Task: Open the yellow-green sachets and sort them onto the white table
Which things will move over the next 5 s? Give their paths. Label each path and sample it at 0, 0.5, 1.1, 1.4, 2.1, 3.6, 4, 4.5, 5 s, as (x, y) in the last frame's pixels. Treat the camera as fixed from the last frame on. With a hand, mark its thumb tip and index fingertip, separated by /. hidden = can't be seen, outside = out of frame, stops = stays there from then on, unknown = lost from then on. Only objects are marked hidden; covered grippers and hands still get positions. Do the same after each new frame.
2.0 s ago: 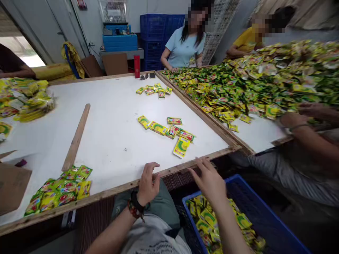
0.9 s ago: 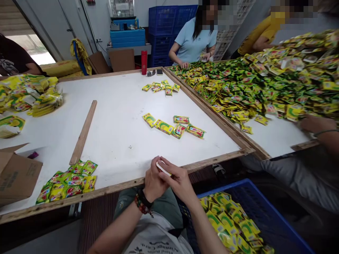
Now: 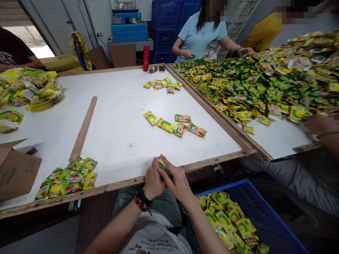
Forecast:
yellow-green sachet: (164, 167) (221, 185) (185, 166) hidden hidden hidden hidden hidden hidden
yellow-green sachet: (197, 130) (197, 130) (197, 130) (197, 130) (197, 130) (197, 130) (197, 130) (171, 157) (154, 163)
yellow-green sachet: hidden hidden hidden (194, 132) (176, 159) (160, 170) (176, 178) hidden hidden
left hand: (167, 172)/(163, 159) (179, 181)/(171, 163) (172, 175)/(170, 163) (171, 174)/(171, 165) (174, 170)/(174, 147) (164, 171)/(159, 161) (174, 182)/(167, 162) (156, 164)/(159, 163) (160, 164)/(147, 150)
right hand: (160, 169)/(158, 154) (216, 179)/(218, 165) (188, 170)/(182, 158) (220, 165)/(227, 154) (184, 163)/(176, 149) (159, 167)/(155, 158) (182, 177)/(175, 165) (176, 152)/(167, 149) (161, 174)/(156, 159)

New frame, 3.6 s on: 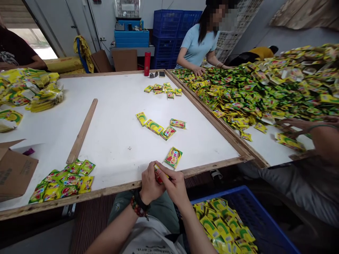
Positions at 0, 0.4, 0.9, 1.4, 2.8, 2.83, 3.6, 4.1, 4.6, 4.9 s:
yellow-green sachet: (173, 157) (173, 157) (169, 161) (153, 165) (179, 190) (190, 195) hidden hidden hidden hidden
yellow-green sachet: (154, 127) (154, 127) (154, 127) (154, 127) (154, 127) (154, 127) (152, 156) (158, 176) (158, 176) (160, 175)
yellow-green sachet: (159, 175) (174, 183) hidden hidden hidden hidden hidden hidden hidden hidden
left hand: (163, 176)/(158, 165) (172, 187)/(166, 167) (155, 168)/(157, 167) (159, 168)/(146, 154) (169, 185)/(171, 170) (165, 176)/(170, 163) (161, 162)/(155, 142) (165, 179)/(153, 168) (164, 179)/(155, 170) (165, 178)/(158, 163)
right hand: (158, 172)/(154, 163) (180, 182)/(174, 170) (174, 157)/(166, 153) (160, 179)/(155, 164) (184, 183)/(175, 171) (193, 185)/(186, 175) (158, 166)/(154, 154) (161, 172)/(156, 167) (158, 173)/(154, 163) (155, 173)/(153, 164)

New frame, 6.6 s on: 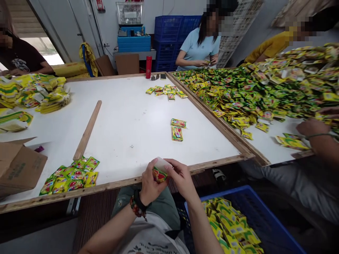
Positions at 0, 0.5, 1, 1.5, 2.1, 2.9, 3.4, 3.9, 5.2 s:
yellow-green sachet: (160, 171) (155, 168) (155, 166) (166, 168) (180, 170) hidden hidden hidden hidden
yellow-green sachet: hidden hidden hidden hidden hidden (163, 154) (158, 165) (165, 170) hidden
left hand: (166, 176)/(156, 160) (165, 174)/(159, 164) (165, 176)/(160, 167) (171, 177)/(167, 170) (167, 173)/(167, 172) (160, 165)/(144, 150) (166, 168)/(152, 156) (167, 174)/(161, 163) (149, 163)/(152, 157)
right hand: (163, 165)/(158, 162) (156, 169)/(153, 161) (160, 174)/(153, 163) unknown

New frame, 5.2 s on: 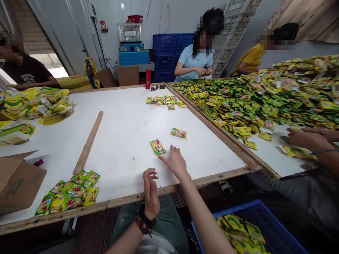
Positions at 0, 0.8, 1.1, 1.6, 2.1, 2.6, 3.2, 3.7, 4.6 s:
yellow-green sachet: (157, 147) (165, 185) (166, 186) (163, 186) (200, 201) hidden hidden hidden hidden
yellow-green sachet: hidden hidden hidden hidden (178, 154) (168, 163) (174, 186) (169, 185) hidden
left hand: (151, 179)/(154, 171) (168, 193)/(159, 172) (168, 192)/(161, 175) (170, 193)/(157, 173) (176, 197)/(167, 176) (163, 184)/(166, 168) (173, 191)/(167, 176) (175, 192)/(167, 175) (165, 178)/(167, 175)
right hand: (163, 157)/(171, 148) (171, 177)/(163, 175) (163, 178)/(160, 169) (162, 178)/(156, 172) (196, 195)/(189, 186) (177, 161)/(172, 160) (173, 181)/(168, 172) (166, 181)/(162, 170) (180, 140)/(178, 140)

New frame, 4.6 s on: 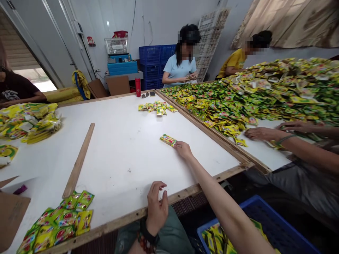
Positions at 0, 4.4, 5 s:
wooden stick: (79, 159) (93, 148) (80, 154)
yellow-green sachet: hidden (204, 157) (169, 162)
yellow-green sachet: hidden (193, 165) (148, 182)
yellow-green sachet: hidden (214, 168) (170, 182)
yellow-green sachet: hidden (196, 176) (148, 195)
left hand: (164, 190)/(166, 186) (82, 163)/(80, 163) (90, 173)/(85, 167)
right hand: (175, 146)/(173, 146) (220, 154)/(217, 147) (171, 165)/(169, 157)

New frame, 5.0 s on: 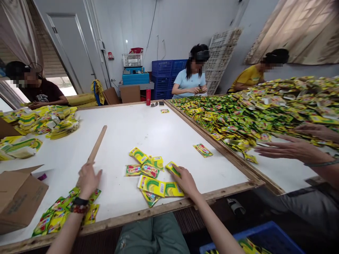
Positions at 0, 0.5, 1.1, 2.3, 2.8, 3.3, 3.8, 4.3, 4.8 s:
yellow-green sachet: (173, 169) (167, 193) (162, 199) (171, 206) hidden hidden hidden hidden hidden
yellow-green sachet: (151, 186) (143, 184) (143, 184) (143, 184) (152, 189) (158, 198) (163, 205) (164, 205) hidden
yellow-green sachet: (174, 189) (171, 188) (166, 187) stops
yellow-green sachet: (151, 198) (142, 190) stops
left hand: (101, 170)/(96, 164) (173, 204)/(166, 189) (167, 203)/(159, 187) (164, 203)/(157, 185) (146, 184)/(148, 187) (165, 203)/(152, 188) (170, 210)/(163, 194) (168, 209)/(163, 197) (145, 178)/(154, 170)
right hand: (175, 173)/(174, 164) (174, 195)/(168, 190) (162, 196)/(156, 187) (180, 210)/(173, 196) (158, 202)/(157, 181) (167, 203)/(157, 195) (164, 205)/(157, 192) (161, 204)/(156, 189) (237, 234)/(232, 226)

